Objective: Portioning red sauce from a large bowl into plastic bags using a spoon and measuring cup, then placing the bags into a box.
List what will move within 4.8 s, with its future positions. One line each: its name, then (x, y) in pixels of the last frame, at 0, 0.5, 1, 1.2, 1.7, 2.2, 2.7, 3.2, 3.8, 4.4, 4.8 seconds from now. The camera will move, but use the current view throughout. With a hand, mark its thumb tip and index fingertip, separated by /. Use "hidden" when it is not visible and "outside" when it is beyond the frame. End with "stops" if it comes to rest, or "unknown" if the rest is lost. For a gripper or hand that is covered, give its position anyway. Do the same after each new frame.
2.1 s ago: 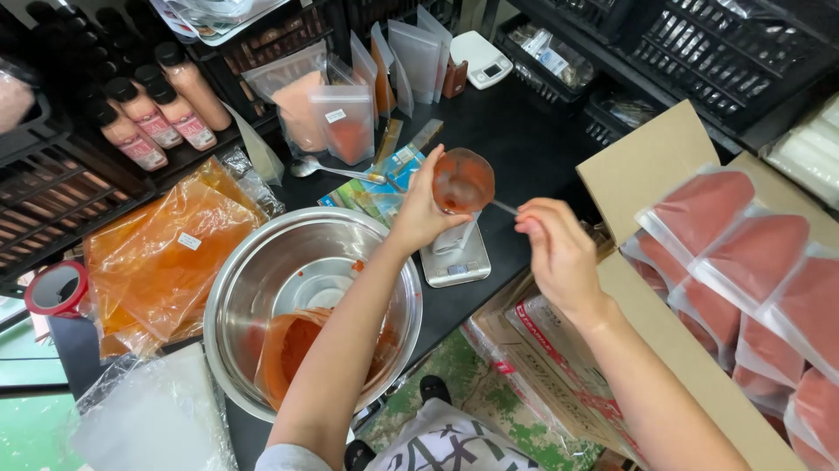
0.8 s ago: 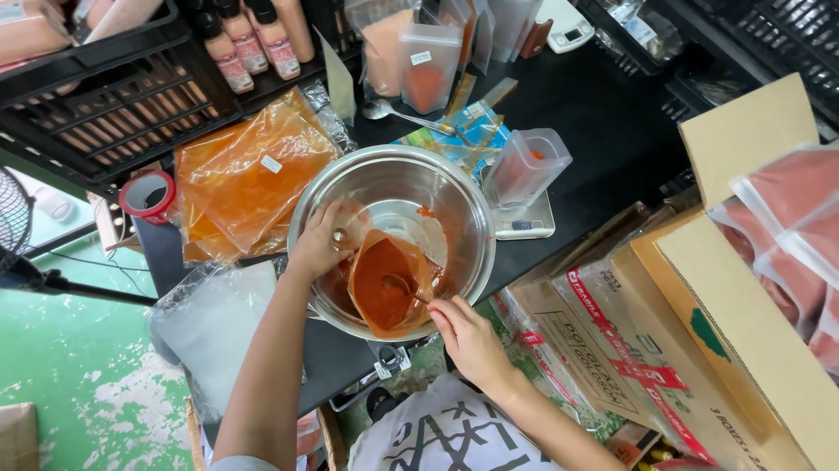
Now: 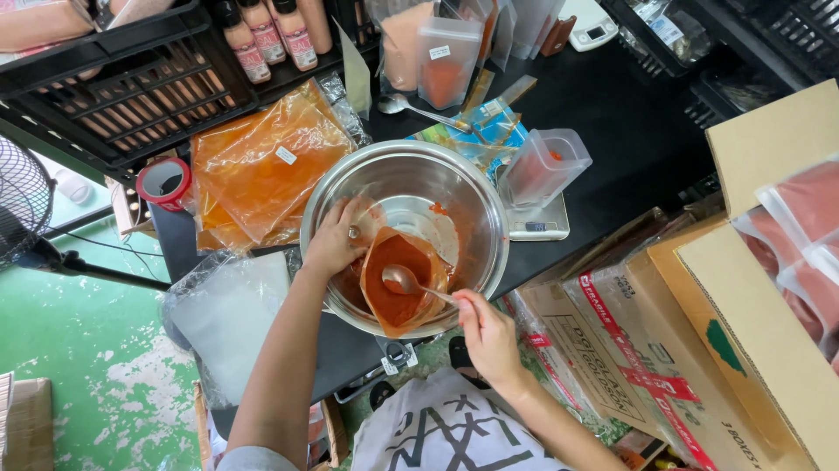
translucent orange-stained plastic funnel: (358, 225) (366, 218) (390, 200) stops
long metal spoon: (433, 292) (457, 285) (627, 156) (614, 154) (427, 291) (436, 298) stops
frosted zip pouch with red powder: (543, 170) (543, 170) (543, 170) (543, 170) (543, 170) (543, 170) (529, 174) (527, 173) (534, 171) (604, 189) (626, 179)
left hand: (368, 255)/(359, 198) (351, 247)/(349, 199) (330, 262)/(299, 231) (311, 280)/(277, 252) (314, 294)/(286, 267) (380, 260)/(368, 226) (516, 140)/(520, 131) (522, 139)/(521, 142) (528, 121)/(527, 124) (612, 144)/(616, 143) (538, 100)/(576, 69)
right hand: (464, 304)/(454, 299) (526, 292)/(507, 288) (686, 180)/(672, 173) (654, 174)/(636, 170) (446, 302)/(434, 298) (509, 240)/(507, 231) (534, 141)/(537, 142) (540, 149)/(545, 149) (579, 157)/(588, 157) (676, 189)/(672, 195) (564, 140)/(564, 141)

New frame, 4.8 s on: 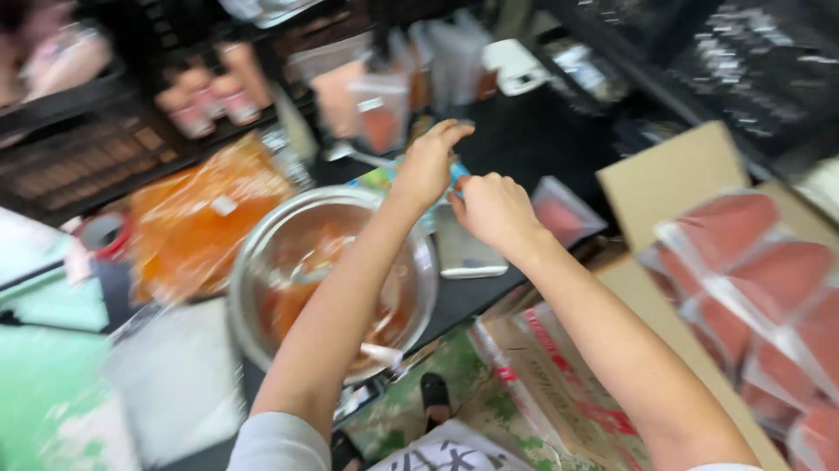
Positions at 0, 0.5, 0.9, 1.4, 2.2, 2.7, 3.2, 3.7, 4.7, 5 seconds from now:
frosted zip pouch: hidden (204, 359) (204, 359) (188, 354) (196, 365) (189, 347) (205, 379) (216, 360) (223, 372) (219, 383)
left hand: (444, 156)/(474, 129) (180, 382)/(181, 381) (191, 427)/(177, 406) (184, 402)/(190, 398) (205, 410)/(212, 411) (179, 389)/(177, 389) (170, 441)/(160, 402) (129, 403)/(121, 395) (122, 426)/(136, 418) (159, 420)/(137, 421)
right hand: (459, 197)/(464, 196) (208, 401)/(219, 394) (226, 420)/(236, 408) (233, 417)/(241, 411) (215, 395)/(208, 404) (212, 380)/(237, 356) (183, 422)/(190, 424) (179, 429)/(185, 394) (198, 426)/(203, 389) (213, 427)/(217, 388)

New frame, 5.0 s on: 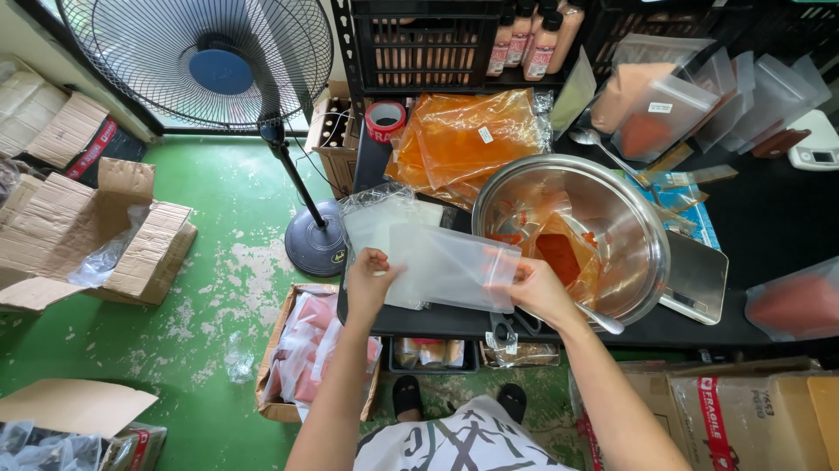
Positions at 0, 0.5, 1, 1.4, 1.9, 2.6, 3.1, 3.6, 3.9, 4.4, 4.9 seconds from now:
translucent orange-stained plastic funnel: (548, 205) (548, 205) (548, 205) (558, 215) (600, 187) (506, 254) (504, 265) (496, 268) (496, 269) (494, 265) (489, 265)
long metal spoon: (590, 314) (590, 314) (590, 314) (590, 314) (590, 314) (574, 302) (585, 291) (577, 292) (569, 287) (584, 281) (575, 305)
frosted zip pouch: (455, 266) (476, 269) (466, 296) (470, 302) (488, 277) (488, 292) (491, 306) (486, 312) (484, 312) (482, 307) (478, 307)
left hand: (401, 268)/(386, 260) (401, 254)/(409, 263) (504, 323)/(513, 264) (506, 299)/(505, 270) (523, 294)/(488, 238) (515, 300)/(477, 245) (517, 311)/(478, 255) (510, 313)/(472, 261) (510, 314)/(472, 261) (508, 310)/(472, 258) (503, 308)/(465, 257)
right hand: (484, 286)/(488, 262) (513, 294)/(516, 267) (505, 311)/(500, 291) (571, 222)/(565, 223) (602, 215)/(593, 203) (598, 332)/(602, 311) (596, 302)/(586, 287) (584, 300)/(578, 287) (574, 313)/(564, 302) (591, 305)/(584, 291) (607, 322)/(594, 311)

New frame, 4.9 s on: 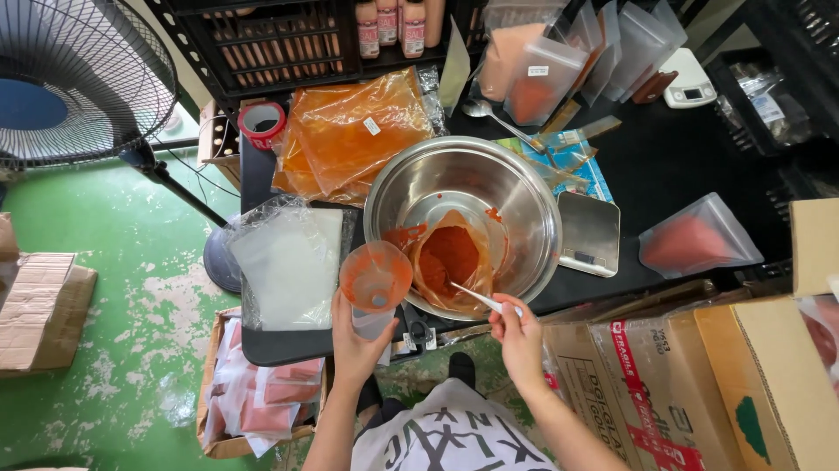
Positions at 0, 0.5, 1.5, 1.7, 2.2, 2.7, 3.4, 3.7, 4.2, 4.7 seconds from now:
translucent orange-stained plastic funnel: (376, 276) (381, 280) (391, 281) (389, 280) (389, 280) (394, 274) (388, 269) (386, 265) (385, 274) (402, 268)
long metal spoon: (475, 294) (499, 285) (453, 286) (452, 289) (450, 287) (421, 307) (455, 290) (456, 294) (494, 288) (446, 292)
frosted zip pouch: (371, 323) (375, 325) (370, 320) (370, 320) (370, 320) (367, 315) (378, 310) (377, 310) (372, 318) (381, 307)
right hand: (507, 306)/(493, 297) (550, 303)/(535, 294) (518, 300)/(499, 293) (515, 304)/(496, 297) (515, 309)/(497, 299) (471, 341)/(450, 331) (474, 313)/(468, 303) (482, 305)/(469, 304) (545, 313)/(531, 306) (495, 324)/(481, 309)

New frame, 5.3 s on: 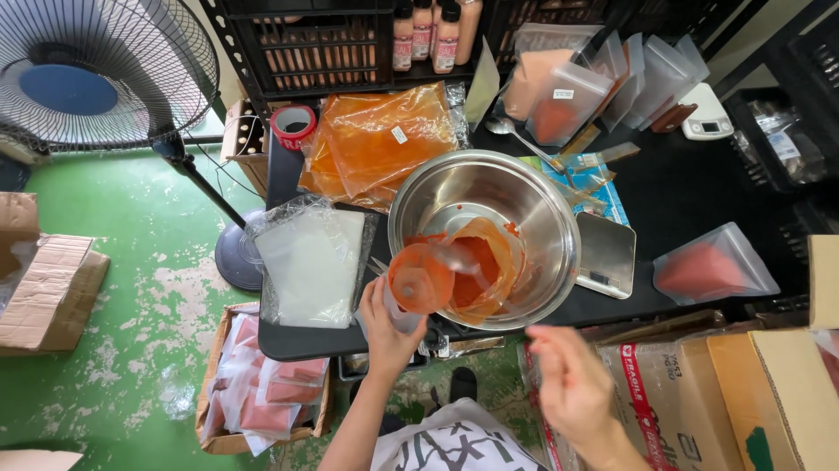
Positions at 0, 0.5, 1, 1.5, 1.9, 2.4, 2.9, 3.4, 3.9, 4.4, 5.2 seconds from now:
long metal spoon: (492, 290) (476, 291) (497, 298) (535, 288) (468, 291) (453, 301) (452, 310) (514, 271) (467, 296) (494, 298) (460, 300)
right hand: (544, 350)/(533, 331) (479, 314)/(475, 306) (536, 318)/(522, 311) (593, 311)/(575, 304) (518, 326)/(503, 310) (499, 343)/(485, 326) (490, 346)/(476, 332) (559, 325)/(550, 308) (474, 315)/(468, 311) (534, 322)/(521, 317) (506, 338)/(490, 322)

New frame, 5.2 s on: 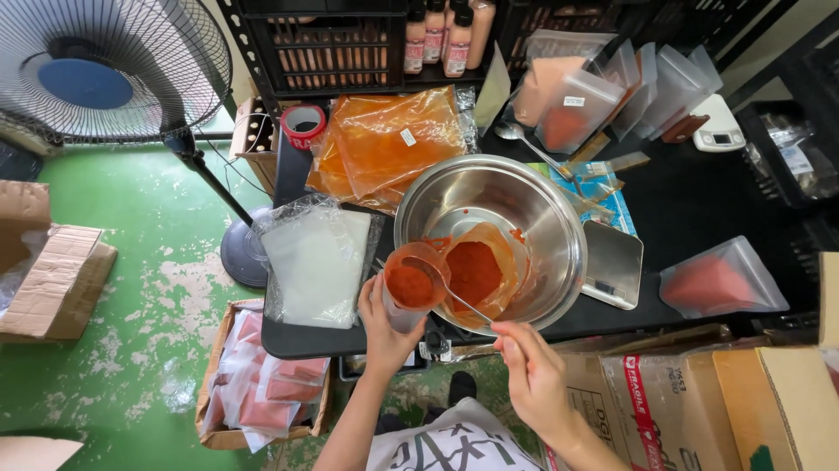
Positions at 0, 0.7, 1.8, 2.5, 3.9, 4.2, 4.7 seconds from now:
long metal spoon: (464, 304) (467, 303) (473, 291) (473, 300) (461, 297) (444, 318) (481, 283)
right hand: (509, 344)/(493, 327) (519, 348)/(505, 335) (476, 323)/(471, 309) (491, 311)/(479, 308) (510, 341)/(494, 328) (491, 358)/(473, 345) (483, 306)/(480, 299)

